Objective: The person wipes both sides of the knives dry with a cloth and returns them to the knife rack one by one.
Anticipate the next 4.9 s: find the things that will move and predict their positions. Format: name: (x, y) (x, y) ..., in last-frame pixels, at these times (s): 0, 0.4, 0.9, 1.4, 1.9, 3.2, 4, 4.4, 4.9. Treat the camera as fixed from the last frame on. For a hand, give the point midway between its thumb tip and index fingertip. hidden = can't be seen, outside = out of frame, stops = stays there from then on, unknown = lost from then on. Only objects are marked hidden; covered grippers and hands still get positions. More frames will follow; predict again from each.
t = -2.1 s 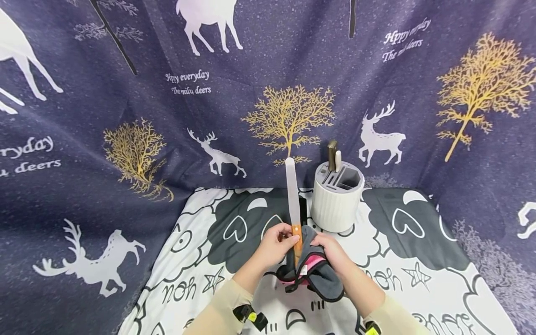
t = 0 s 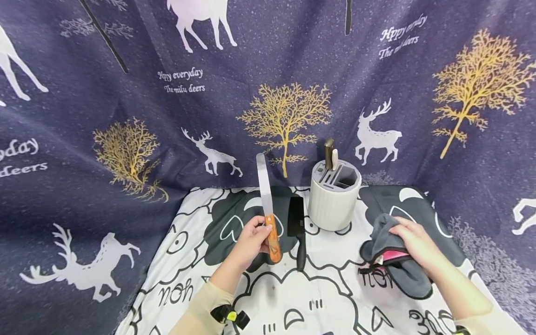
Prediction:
long knife with orange wooden handle: (268, 207) (270, 207) (272, 208) (267, 209) (255, 199) (278, 168) (292, 163) (299, 157) (308, 146)
gray and pink cloth: (394, 256) (416, 264) (397, 259) (401, 261) (408, 268) hidden hidden hidden hidden
left hand: (271, 227) (272, 227) (273, 227) (269, 224) (258, 217) (249, 175) (265, 160) (277, 147) (304, 131)
right hand: (388, 223) (406, 229) (399, 252) (397, 255) (388, 237) (342, 197) stops

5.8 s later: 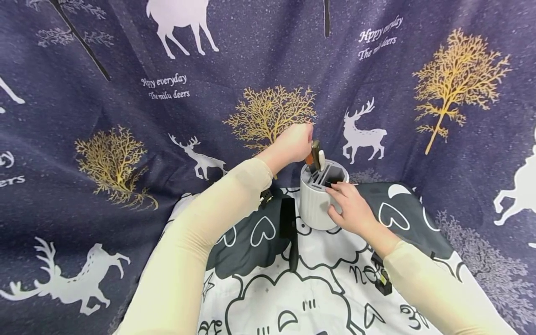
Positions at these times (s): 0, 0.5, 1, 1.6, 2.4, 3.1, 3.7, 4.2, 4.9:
long knife with orange wooden handle: (311, 162) (315, 170) (316, 172) (314, 172) stops
black cleaver-style knife: (290, 232) (290, 232) (290, 232) (290, 232) (290, 232) (290, 232) (288, 226) (286, 228) (277, 225)
left hand: (311, 142) (317, 153) (315, 162) (314, 162) (297, 182) (293, 243) (297, 250) (291, 249) (278, 243)
right hand: (329, 197) (329, 197) (329, 198) (329, 197) (330, 212) (347, 245) (342, 263) (347, 263) (375, 246)

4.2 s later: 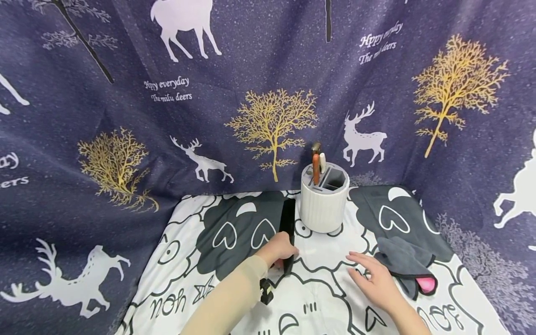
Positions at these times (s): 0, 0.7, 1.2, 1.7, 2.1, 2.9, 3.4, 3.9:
gray and pink cloth: (405, 263) (405, 263) (392, 262) (385, 259) (385, 256) (406, 250) (373, 207) (290, 200)
black cleaver-style knife: (288, 230) (279, 227) (280, 221) (273, 220) (273, 223) (271, 224) (273, 224) (278, 226)
left hand: (292, 251) (279, 245) (279, 237) (275, 241) (275, 242) (273, 243) (273, 242) (279, 242)
right hand: (349, 265) (376, 249) (385, 250) (385, 255) (388, 252) (418, 234) (389, 186) (306, 198)

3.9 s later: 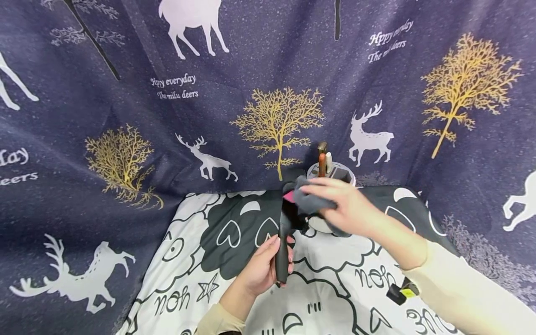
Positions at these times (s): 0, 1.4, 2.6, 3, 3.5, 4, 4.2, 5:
gray and pink cloth: (310, 201) (302, 191) (288, 213) (280, 222) (285, 211) (294, 198) (295, 196) (284, 214)
black cleaver-style knife: (287, 226) (292, 234) (281, 248) (278, 258) (280, 251) (287, 241) (289, 240) (278, 250)
left hand: (285, 241) (286, 253) (282, 246) (278, 242) (282, 250) (285, 253) (286, 255) (279, 244)
right hand: (313, 198) (297, 192) (285, 227) (280, 240) (283, 227) (289, 206) (294, 198) (284, 231)

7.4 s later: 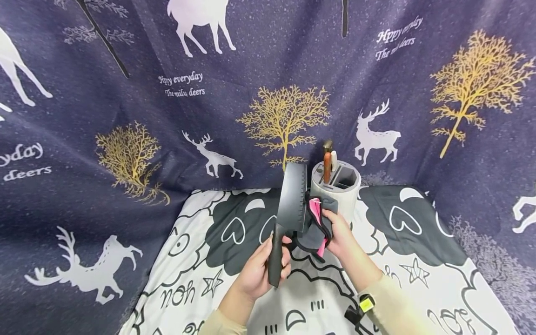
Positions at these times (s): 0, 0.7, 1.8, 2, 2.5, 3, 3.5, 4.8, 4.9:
gray and pink cloth: (315, 226) (308, 232) (311, 227) (309, 231) (305, 252) (307, 246) (318, 227) (300, 246) (301, 246)
black cleaver-style knife: (286, 222) (297, 239) (287, 235) (282, 234) (288, 231) (291, 235) (297, 242) (288, 222) (290, 222)
left hand: (279, 242) (295, 250) (279, 263) (276, 261) (280, 258) (284, 260) (288, 269) (284, 249) (284, 249)
right hand: (318, 209) (313, 215) (316, 204) (312, 212) (301, 224) (308, 215) (317, 201) (300, 213) (300, 215)

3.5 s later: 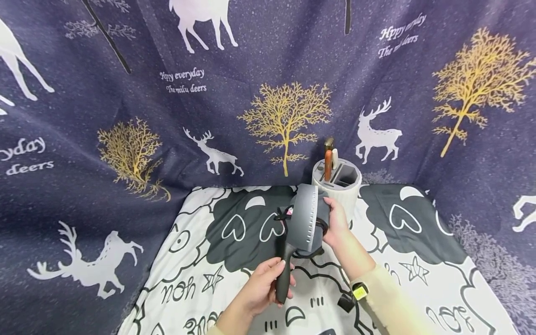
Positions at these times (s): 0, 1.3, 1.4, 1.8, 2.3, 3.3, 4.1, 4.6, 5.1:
gray and pink cloth: (318, 224) (300, 243) (302, 243) (307, 243) (311, 246) (325, 204) (327, 206) (302, 201) (303, 214)
black cleaver-style knife: (298, 239) (289, 220) (290, 219) (294, 224) (291, 226) (302, 240) (284, 223) (285, 234) (291, 185)
left hand: (289, 266) (285, 246) (285, 246) (288, 251) (284, 250) (292, 268) (281, 237) (286, 223) (289, 225)
right hand: (318, 199) (300, 211) (301, 212) (307, 210) (306, 210) (326, 183) (326, 180) (288, 225) (290, 243)

